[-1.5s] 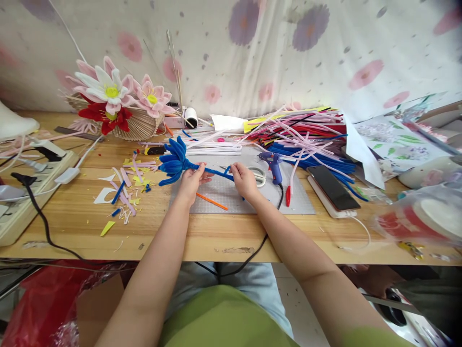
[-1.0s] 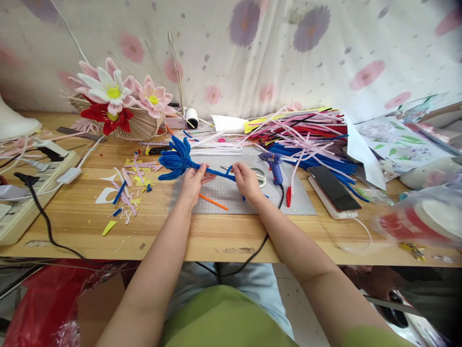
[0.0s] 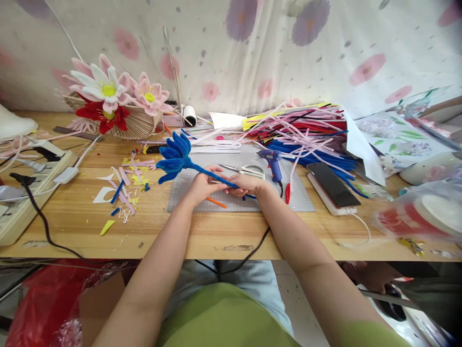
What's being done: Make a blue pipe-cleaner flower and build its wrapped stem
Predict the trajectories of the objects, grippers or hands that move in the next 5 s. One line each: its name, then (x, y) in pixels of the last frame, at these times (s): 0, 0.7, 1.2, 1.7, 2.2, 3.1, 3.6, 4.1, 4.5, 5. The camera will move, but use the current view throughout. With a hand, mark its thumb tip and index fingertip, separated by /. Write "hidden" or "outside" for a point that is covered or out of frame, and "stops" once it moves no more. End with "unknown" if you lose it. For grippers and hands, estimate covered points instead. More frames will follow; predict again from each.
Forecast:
blue pipe-cleaner flower: (182, 160) (155, 172) (171, 160) (161, 172) (161, 170) (164, 158) (166, 156) (165, 157) (162, 159) (156, 163)
left hand: (228, 186)/(221, 172) (206, 164)/(201, 166) (218, 176)/(214, 175) (215, 170)/(209, 170) (211, 168)/(208, 168) (213, 169)/(209, 169) (215, 172)/(210, 172) (212, 169)/(209, 170) (210, 168)/(207, 169) (209, 167)/(205, 168)
right hand: (222, 187)/(227, 191) (215, 181)/(215, 190) (228, 163)/(225, 167) (212, 188)/(212, 193) (216, 184)/(215, 187) (226, 168)/(223, 171) (226, 168)/(223, 171) (225, 168)/(221, 170) (220, 174)/(218, 176) (218, 177)/(217, 180)

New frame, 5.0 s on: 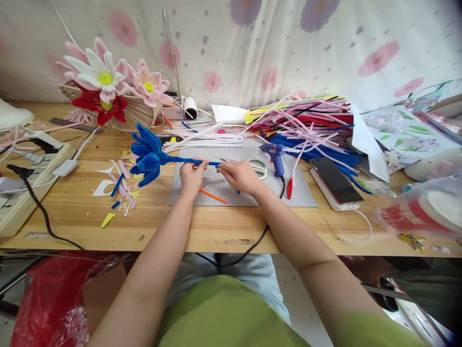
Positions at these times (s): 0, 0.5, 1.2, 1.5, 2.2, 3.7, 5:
blue pipe-cleaner flower: (156, 156) (148, 155) (161, 176) (150, 179) (149, 172) (151, 156) (147, 162)
left hand: (210, 160)/(206, 162) (204, 156)/(199, 158) (217, 167)/(212, 161) (223, 168)/(218, 165) (215, 164)/(211, 166) stops
right hand: (219, 170)/(218, 173) (215, 175)/(211, 181) (224, 160)/(230, 164) (218, 165)/(224, 169) (215, 174)/(216, 182) (221, 170)/(219, 176) (221, 166)/(221, 173)

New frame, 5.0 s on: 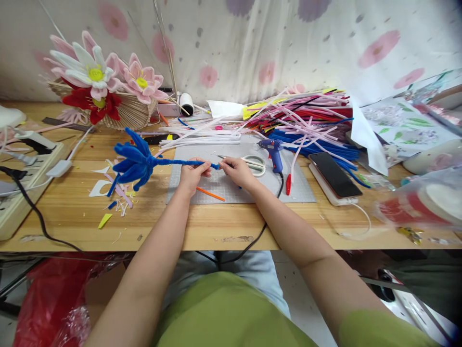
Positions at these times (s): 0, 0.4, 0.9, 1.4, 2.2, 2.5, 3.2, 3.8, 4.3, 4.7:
blue pipe-cleaner flower: (142, 161) (158, 155) (151, 153) (155, 146) (137, 156) (133, 168) (135, 164) (137, 163) (137, 162) (140, 161)
white-handled scissors: (252, 165) (252, 165) (252, 165) (252, 165) (252, 165) (252, 165) (252, 165) (247, 162) (240, 158) (224, 168)
left hand: (213, 162)/(208, 165) (215, 168)/(210, 170) (220, 170)/(213, 170) (222, 169)/(215, 170) (213, 163)/(208, 163) (211, 161)/(205, 162) (205, 157)/(200, 159) (205, 157)/(200, 160) (201, 154)/(196, 159) (206, 157)/(200, 163)
right hand: (219, 164)/(219, 170) (215, 169)/(216, 174) (218, 166)/(219, 172) (217, 165)/(217, 172) (216, 167)/(217, 172) (215, 167)/(216, 171) (262, 173)/(264, 176) (250, 166)/(250, 159) (235, 166)/(239, 157) (217, 179)/(224, 164)

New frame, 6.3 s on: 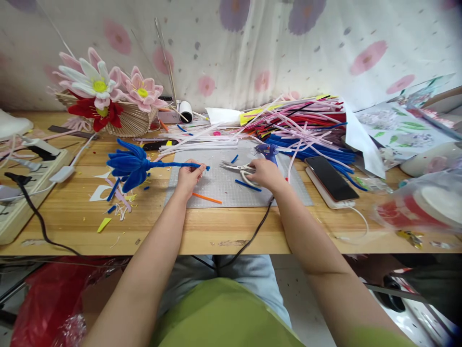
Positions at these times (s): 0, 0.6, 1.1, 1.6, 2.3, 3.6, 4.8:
white-handled scissors: (243, 171) (251, 175) stops
blue hot glue gun: (267, 151) (268, 152) (240, 161) (236, 163) (237, 163) (237, 165) (272, 152)
right hand: (245, 175)/(247, 168) (262, 160)/(268, 158) (237, 169)/(239, 175) (231, 172)/(238, 179) (231, 173)/(237, 177) (233, 174)/(236, 175) (264, 157)/(269, 157)

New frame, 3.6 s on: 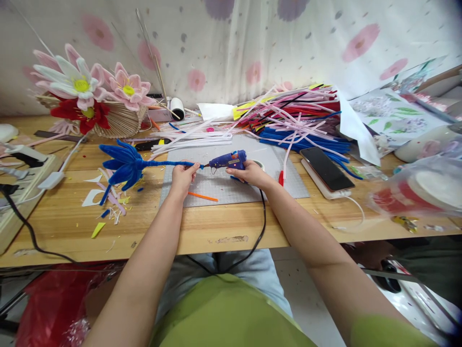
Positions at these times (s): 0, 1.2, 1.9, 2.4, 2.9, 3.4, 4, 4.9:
blue hot glue gun: (231, 161) (266, 146) stops
right hand: (227, 171)/(231, 171) (259, 152)/(264, 151) (233, 167)/(239, 159) (197, 167)/(204, 156) (201, 163)/(208, 158) (204, 162)/(207, 161) (217, 145)/(225, 160) (203, 163)/(207, 168)

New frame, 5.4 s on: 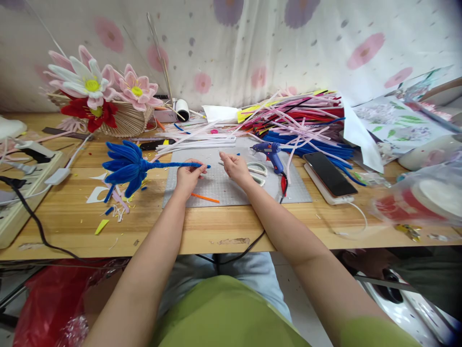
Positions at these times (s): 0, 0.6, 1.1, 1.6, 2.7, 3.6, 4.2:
right hand: (220, 151)/(227, 167) (207, 163)/(210, 170) (208, 164)/(212, 169) (207, 165)/(212, 170) (209, 164)/(213, 172) (216, 158)/(223, 165) (219, 156)/(222, 162)

